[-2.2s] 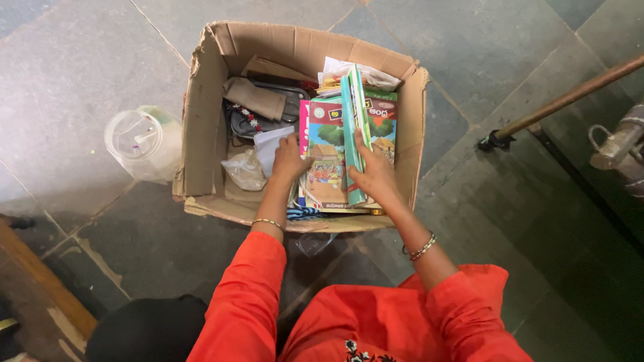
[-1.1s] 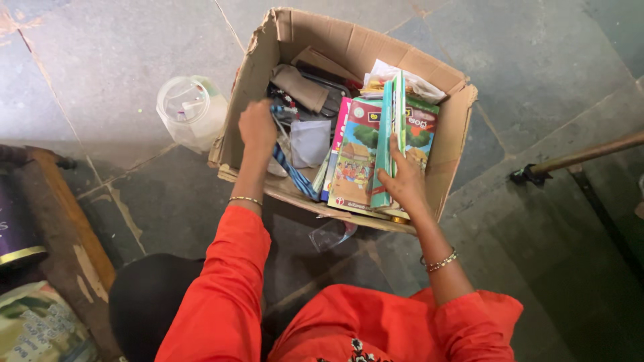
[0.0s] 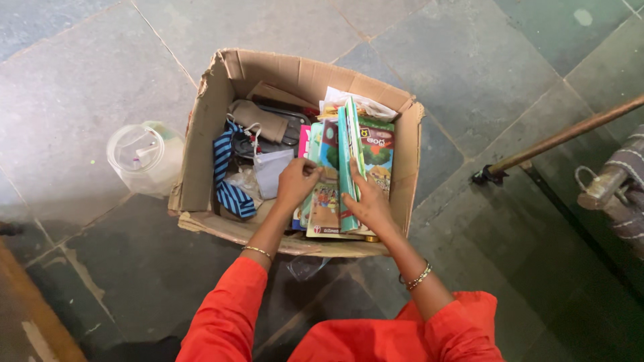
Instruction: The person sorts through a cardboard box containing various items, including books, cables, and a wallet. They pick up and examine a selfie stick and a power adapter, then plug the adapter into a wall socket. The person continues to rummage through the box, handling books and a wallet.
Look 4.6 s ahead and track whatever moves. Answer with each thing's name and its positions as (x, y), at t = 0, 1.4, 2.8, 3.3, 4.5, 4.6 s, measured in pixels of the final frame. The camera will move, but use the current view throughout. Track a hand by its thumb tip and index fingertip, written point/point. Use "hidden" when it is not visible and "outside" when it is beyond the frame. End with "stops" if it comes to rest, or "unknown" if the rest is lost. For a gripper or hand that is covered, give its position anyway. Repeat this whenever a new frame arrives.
bunch of thin green books: (350, 161) (361, 158) stops
book with village picture cover: (328, 179) (353, 168) stops
pink and blue YES book: (305, 151) (305, 151) (341, 175) (341, 173) (344, 169) (346, 169)
left hand: (321, 171)/(312, 166) (335, 174)/(349, 169) (300, 149)/(331, 148) (299, 143)/(321, 146) (314, 166)/(311, 167) (300, 178)/(296, 179)
right hand: (344, 196)/(353, 157) (340, 190)/(365, 152) stops

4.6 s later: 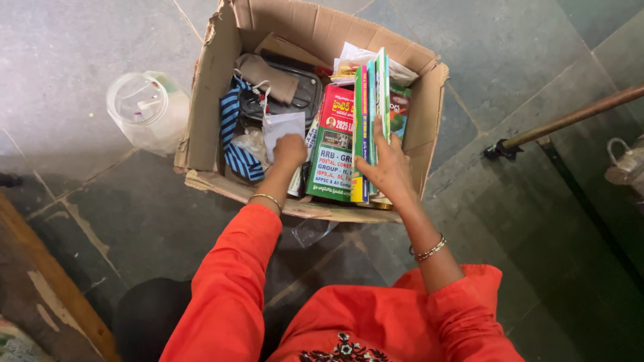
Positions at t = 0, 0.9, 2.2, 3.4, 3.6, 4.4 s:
black leather wallet: hidden (294, 166) (352, 130) (342, 129) (340, 115) (365, 105)
bunch of thin green books: (377, 123) (372, 130) (366, 163) stops
pink and blue YES book: (364, 133) (360, 141) (306, 131) stops
left hand: (305, 144)/(300, 144) (293, 144)/(284, 139) (351, 172)/(336, 128) (265, 113)/(305, 109) (309, 130)/(316, 104) (348, 168)/(335, 118)
right hand: (358, 162)/(381, 115) (352, 165)/(376, 119) (355, 137)/(363, 109) (406, 133)/(348, 141) (397, 133)/(346, 123) (355, 143)/(356, 117)

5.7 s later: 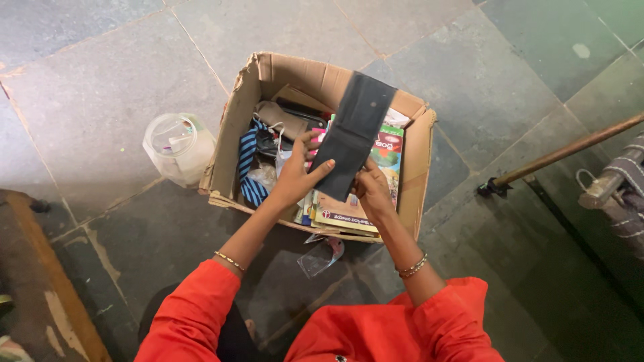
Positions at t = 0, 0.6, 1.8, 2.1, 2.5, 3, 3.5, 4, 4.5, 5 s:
black leather wallet: (352, 135) (363, 151) (341, 164) (339, 167) (338, 168) (332, 170) stops
left hand: (331, 165)/(319, 136) (347, 190)/(351, 154) (337, 161)/(326, 148) (336, 163)/(329, 152) (332, 160)/(328, 150) (326, 163)/(318, 161) (314, 147)/(309, 146) (310, 144)/(307, 145) (331, 162)/(325, 154) (331, 162)/(327, 142)
right hand: (356, 174)/(351, 154) (353, 163)/(356, 150) (341, 176)/(358, 144) (342, 177)/(350, 149) (353, 170)/(342, 161) (340, 176)/(347, 153) (348, 169)/(340, 156) (349, 168)/(340, 158) (341, 172)/(342, 153) (335, 176)/(347, 151)

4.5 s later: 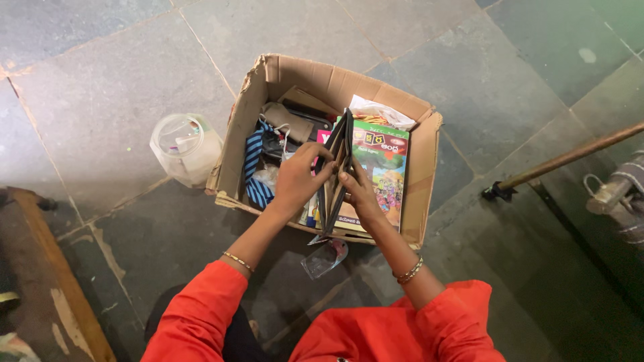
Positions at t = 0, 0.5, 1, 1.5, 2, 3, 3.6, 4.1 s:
black leather wallet: (336, 169) (334, 172) (343, 168) (347, 182) (348, 189) (344, 196) stops
left hand: (334, 164)/(328, 156) (333, 164)/(329, 144) (335, 168)/(327, 137) (338, 178)/(343, 158) (339, 181)/(344, 159) (338, 177)/(337, 171) (333, 172)/(334, 151) (335, 170)/(334, 150)
right hand: (343, 175)/(344, 156) (337, 178)/(349, 153) (331, 182)/(363, 150) (347, 169)/(353, 156) (356, 171)/(346, 182) (348, 170)/(353, 164) (358, 170)/(363, 165) (357, 168)/(365, 160)

